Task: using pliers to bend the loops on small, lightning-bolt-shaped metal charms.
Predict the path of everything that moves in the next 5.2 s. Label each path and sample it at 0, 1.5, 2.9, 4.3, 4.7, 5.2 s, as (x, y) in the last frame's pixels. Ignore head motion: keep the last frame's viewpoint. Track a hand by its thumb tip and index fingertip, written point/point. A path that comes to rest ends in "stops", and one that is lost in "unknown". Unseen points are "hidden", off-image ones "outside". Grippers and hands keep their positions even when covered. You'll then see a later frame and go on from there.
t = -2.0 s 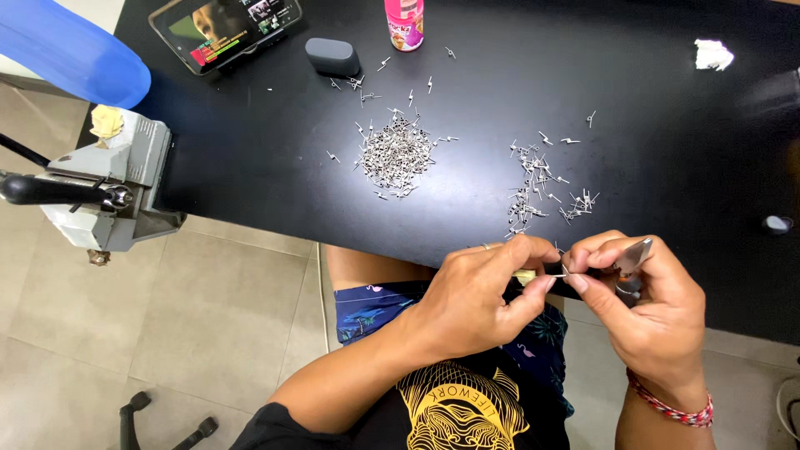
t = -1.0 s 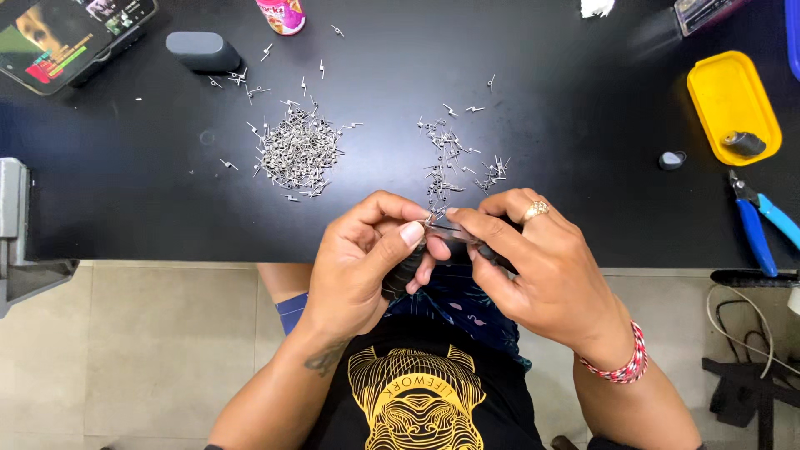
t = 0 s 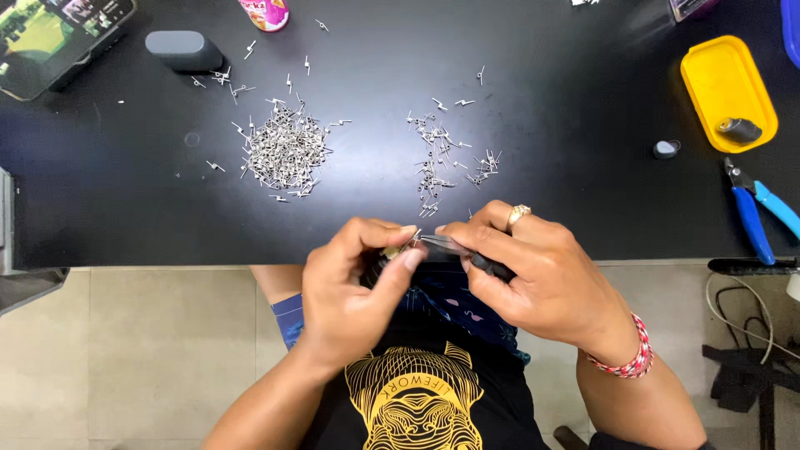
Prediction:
black-handled pliers: (470, 255) (464, 259) (468, 233) (490, 252) (467, 248) (458, 257)
dark-handled holding tool with yellowish tip: (380, 259) (346, 267) (347, 228) (386, 271) stops
lightning-bolt metal charm: (415, 238) (393, 260) hidden hidden hidden hidden
left hand: (416, 254)/(407, 244) (387, 269)/(385, 260) (364, 230)/(369, 210) (399, 233)/(403, 227) (399, 235)/(401, 231) (398, 228)/(401, 240)
right hand: (465, 257)/(442, 236) (462, 262)/(438, 237) (483, 228)/(458, 224) (476, 256)/(464, 237) (467, 247)/(444, 223) (458, 261)/(432, 239)

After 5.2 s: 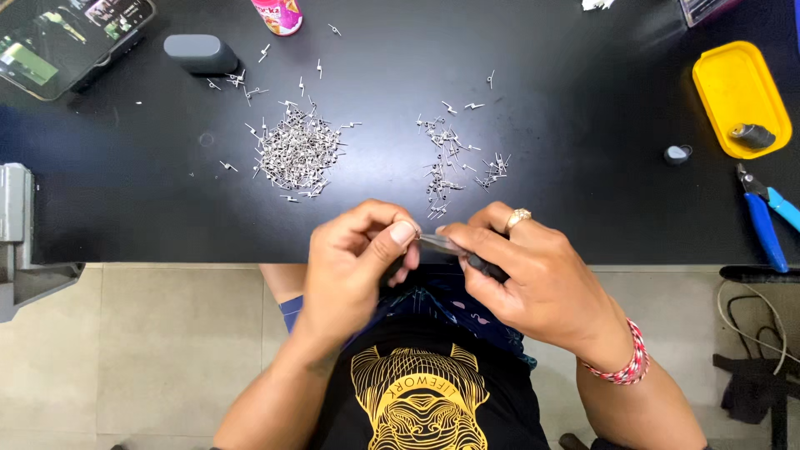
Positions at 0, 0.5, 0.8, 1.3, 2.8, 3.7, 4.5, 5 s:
black-handled pliers: (468, 255) (473, 262) (477, 260) (477, 251) (447, 224) (516, 219) (474, 239) (470, 243)
dark-handled holding tool with yellowish tip: (391, 267) (395, 295) (402, 277) (396, 258) (349, 224) (408, 256) (392, 265) (386, 238)
lightning-bolt metal charm: hidden hidden hidden hidden hidden (459, 235) (417, 216) (419, 217)
left hand: (409, 225)/(412, 237) (420, 264)/(404, 257) (415, 246)/(419, 242) (415, 251)/(414, 245) (359, 232)/(364, 206) (446, 244)/(455, 234) (408, 226)/(416, 219) (415, 229)/(416, 213)
right hand: (468, 259)/(442, 237) (472, 266)/(446, 245) (479, 261)/(453, 239) (472, 257)/(455, 229) (462, 221)/(441, 216) (476, 227)/(501, 211) (474, 240)/(450, 216) (473, 251)/(452, 225)

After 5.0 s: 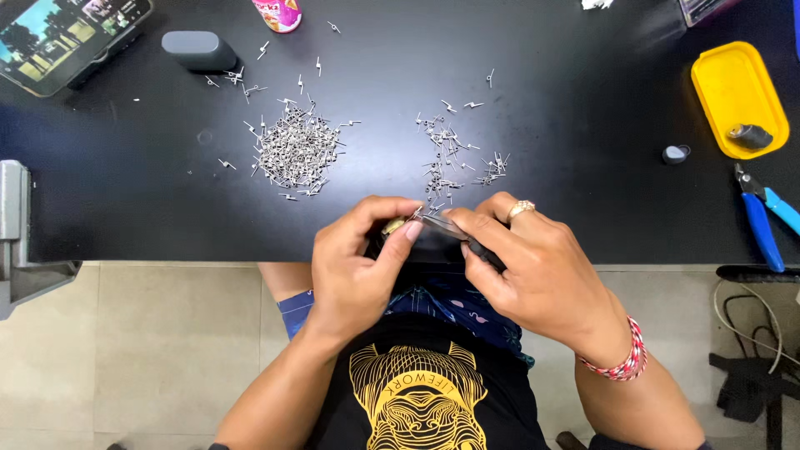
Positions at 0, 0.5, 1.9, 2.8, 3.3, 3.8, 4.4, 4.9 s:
black-handled pliers: (469, 239) (465, 256) (467, 268) (434, 223) (501, 210) (507, 212) (511, 233) (502, 237)
dark-handled holding tool with yellowish tip: (385, 234) (391, 264) (370, 263) (319, 219) (381, 210) (396, 230) (421, 261) (417, 262)
lightning-bolt metal charm: (418, 212) (415, 234) (411, 266) hidden hidden hidden hidden hidden
lightning-bolt metal charm: hidden hidden hidden hidden (472, 202) (476, 202) (456, 249) (452, 245)
left hand: (414, 225)/(414, 209) (407, 226)/(409, 235) (404, 267)/(403, 264) (333, 222)/(332, 205) (403, 210)/(404, 196) (374, 175)/(368, 176) (441, 259)/(447, 250) (446, 257)/(436, 238)
right hand: (471, 247)/(451, 221) (468, 261)/(436, 240) (468, 265)/(440, 249) (429, 213)/(430, 217) (483, 202)/(479, 201) (486, 202)/(485, 197) (468, 246)/(486, 227) (463, 245)/(483, 240)

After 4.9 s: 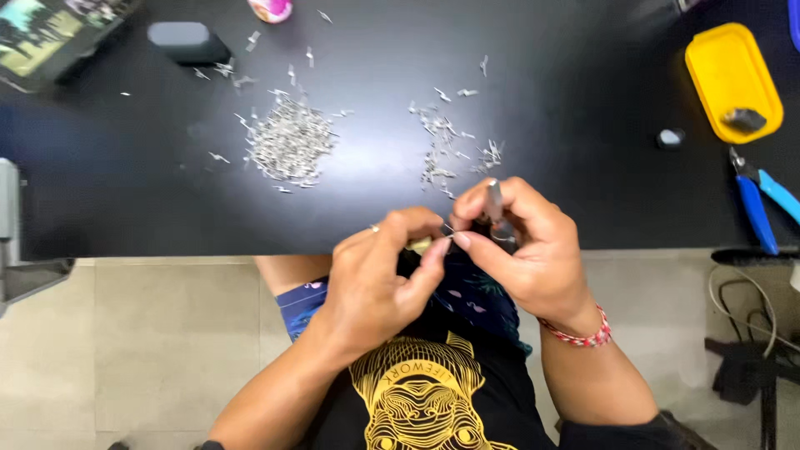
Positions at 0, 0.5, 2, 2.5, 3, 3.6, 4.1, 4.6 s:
black-handled pliers: (499, 222) (480, 239) (474, 250) (470, 244) (461, 276) (476, 218) (503, 203) (484, 225)
dark-handled holding tool with yellowish tip: (414, 250) (388, 258) (395, 267) (362, 248) (338, 284) (376, 257) (400, 240) (407, 246)
lightning-bolt metal charm: (449, 231) (407, 209) (418, 232) (410, 234) (392, 288) hidden hidden hidden
lightning-bolt metal charm: hidden hidden hidden hidden hidden hidden (450, 217) (440, 230)
left hand: (443, 244)/(433, 225) (400, 216)/(401, 214) (410, 235)/(414, 231) (404, 243)/(401, 234) (392, 284)/(388, 277) (259, 164)/(250, 167) (428, 234)/(436, 224) (435, 239)/(428, 231)
right hand: (460, 231)/(480, 226) (475, 242)/(449, 212) (473, 251)/(454, 237) (471, 245)/(448, 223) (451, 277)/(435, 252) (478, 208)/(455, 211) (459, 213)/(482, 208) (452, 228)/(458, 222)

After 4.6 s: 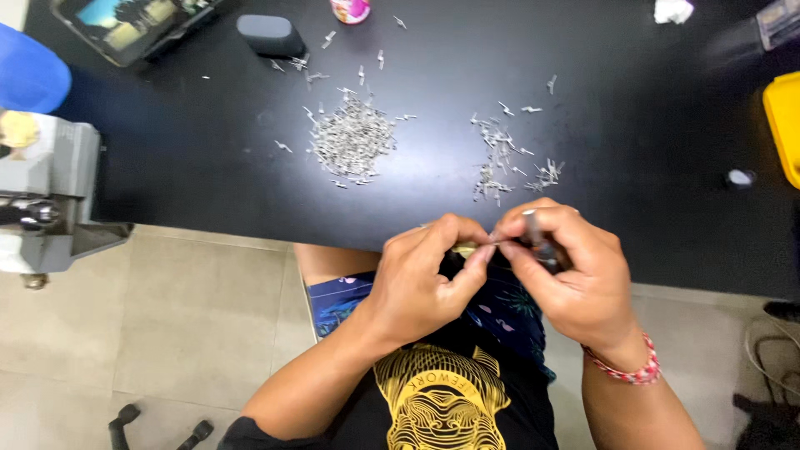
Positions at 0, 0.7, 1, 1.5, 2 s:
black-handled pliers: (540, 243) (514, 247) (516, 249) (504, 266) (511, 265)
dark-handled holding tool with yellowish tip: (458, 254) (433, 263) (433, 237) (426, 269) (431, 284)
lightning-bolt metal charm: (494, 243) (461, 218) (462, 218) (454, 241) (458, 243)
left hand: (487, 250)/(481, 241) (451, 225)/(455, 222) (458, 237)/(466, 217) (446, 232)/(446, 241) (453, 256)/(447, 251)
right hand: (505, 242)/(513, 236) (515, 242)/(489, 217) (515, 252)/(490, 223) (512, 274)/(479, 247) (507, 267)/(487, 246)

